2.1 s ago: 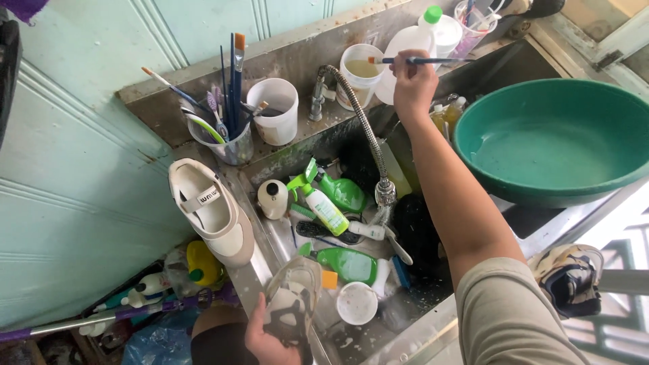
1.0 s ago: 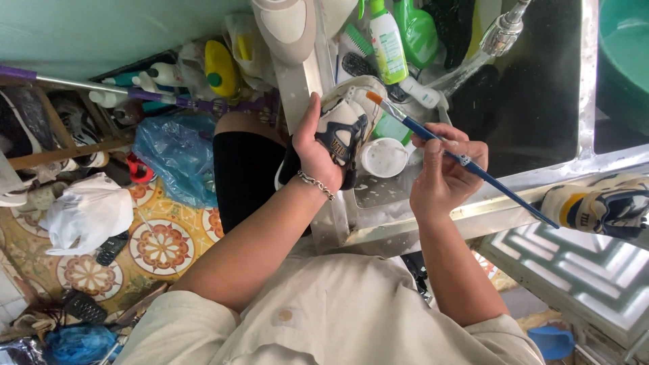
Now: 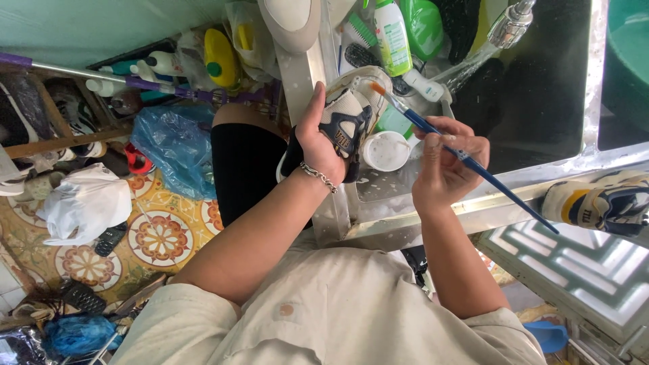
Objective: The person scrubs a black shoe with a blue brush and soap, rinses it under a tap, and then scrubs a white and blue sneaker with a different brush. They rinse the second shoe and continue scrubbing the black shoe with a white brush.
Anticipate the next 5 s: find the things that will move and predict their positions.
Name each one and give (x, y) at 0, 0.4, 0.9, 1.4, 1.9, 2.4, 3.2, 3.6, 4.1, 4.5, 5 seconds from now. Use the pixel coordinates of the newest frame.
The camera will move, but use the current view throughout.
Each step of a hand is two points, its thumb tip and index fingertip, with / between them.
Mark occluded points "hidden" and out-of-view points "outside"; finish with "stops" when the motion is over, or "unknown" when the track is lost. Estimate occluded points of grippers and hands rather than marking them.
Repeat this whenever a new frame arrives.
blue paintbrush: (462, 156) (463, 159) (463, 167) (453, 172) (457, 182) (490, 188) (439, 148) hidden hidden hidden (413, 85)
white and navy sneaker: (348, 119) (349, 119) (351, 119) (354, 121) (355, 119) (361, 123) (377, 146) (451, 183) (465, 131) (489, 102) outside
left hand: (323, 87)/(335, 78) (322, 87)/(336, 78) (318, 88)/(333, 80) (322, 85)/(335, 76) (322, 84)/(334, 75) (316, 84)/(336, 74) (315, 152)/(347, 104) (352, 175)/(401, 139) (526, 114)/(452, 156) (385, 140)/(395, 120) (357, 136)/(347, 124)
right hand: (434, 131)/(441, 141) (433, 132)/(439, 143) (429, 137)/(435, 148) (422, 139)/(427, 152) (427, 145)/(428, 156) (451, 149)/(452, 160) (440, 148)/(442, 135) (439, 143)/(442, 120) (437, 137)/(428, 115) (478, 109)/(468, 85) (589, 80)/(566, 66)

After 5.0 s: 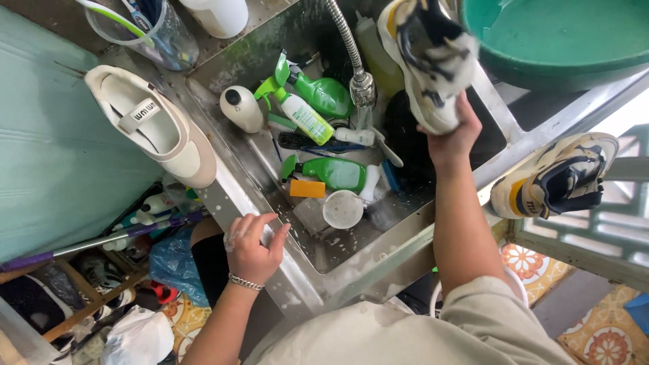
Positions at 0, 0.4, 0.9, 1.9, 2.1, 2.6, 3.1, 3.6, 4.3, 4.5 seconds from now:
white and navy sneaker: (431, 61) (405, 146) (282, 154) stops
black shoe: (404, 127) (404, 127) (404, 127) (362, 127) (373, 123) (378, 117) (385, 119) (294, 159) (300, 168) (302, 162)
white scrub brush with grey handle: (387, 149) (387, 149) (387, 149) (387, 149) (387, 149) (387, 149) (387, 149) (387, 149) (385, 131) (370, 145)
left hand: (288, 224)/(276, 217) (288, 213)/(276, 213) (280, 212)/(271, 215) (337, 149)/(341, 144) (371, 95)/(367, 94) (342, 38)/(331, 7) unknown
right hand: (462, 93)/(441, 88) (416, 159)/(420, 157) (355, 158)/(354, 150) (386, 126)/(378, 131) (402, 105)/(390, 125) (412, 95)/(394, 111) (412, 101)/(404, 119) (321, 153)/(306, 166) (384, 140)/(395, 131) (378, 163)/(381, 146)

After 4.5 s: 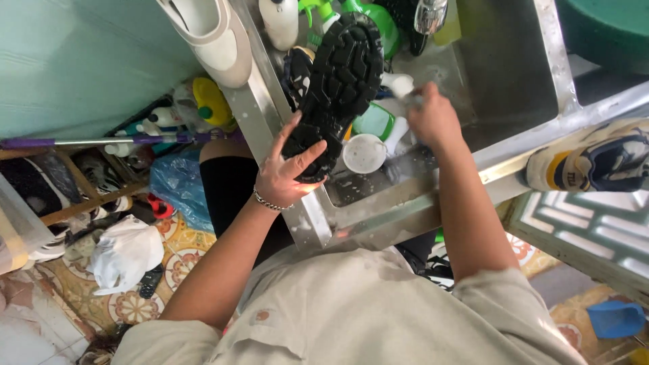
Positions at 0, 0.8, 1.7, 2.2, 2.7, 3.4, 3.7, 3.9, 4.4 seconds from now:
black shoe: (337, 93) (342, 95) (379, 198) (377, 199) (376, 199) (377, 206) (372, 201) (376, 197) (378, 198)
white scrub brush with grey handle: (410, 92) (402, 152) (448, 184) (427, 194) (468, 171) (448, 177) (444, 188) (464, 184) (423, 219)
left hand: (327, 170)/(324, 145) (327, 174)/(323, 155) (351, 248)/(370, 235) (350, 244)/(368, 236) (349, 247)/(371, 234) (350, 249)/(372, 238) (352, 244)/(369, 233) stops
right hand: (411, 116)/(418, 99) (396, 168)/(409, 154) (431, 184)/(440, 188) (429, 182)/(430, 188) (445, 171)/(457, 170) (439, 176)/(445, 182) (436, 184)/(442, 188) (447, 184)/(453, 186) (419, 208)/(429, 210)

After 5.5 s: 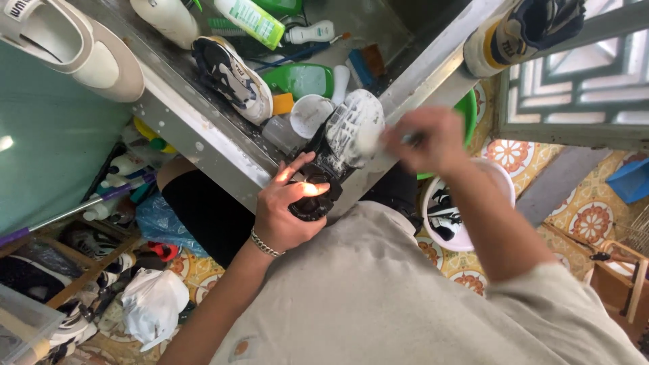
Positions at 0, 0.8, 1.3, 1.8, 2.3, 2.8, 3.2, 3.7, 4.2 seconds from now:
black shoe: (337, 154) (333, 150) (333, 146) (332, 135) (328, 156) (327, 146) (329, 139) (340, 141) (345, 141)
white scrub brush with grey handle: (385, 140) (373, 132) (322, 182) (306, 191) (316, 136) (312, 179) (354, 141) (367, 176) (358, 206)
left hand: (322, 208)/(330, 188) (321, 202)/(307, 155) (320, 203)/(304, 146) (321, 200)/(304, 144) (321, 199)/(303, 153) (324, 200)/(301, 156) (328, 190)/(303, 145) (347, 190)/(315, 143) (345, 202)/(319, 143)
right hand: (381, 135)/(391, 135) (362, 148)/(372, 141) (319, 182)/(328, 182) (307, 178)/(318, 175) (306, 151)/(319, 143) (304, 179)/(313, 175) (346, 156)/(355, 154) (357, 173)/(372, 176) (355, 194)/(369, 194)

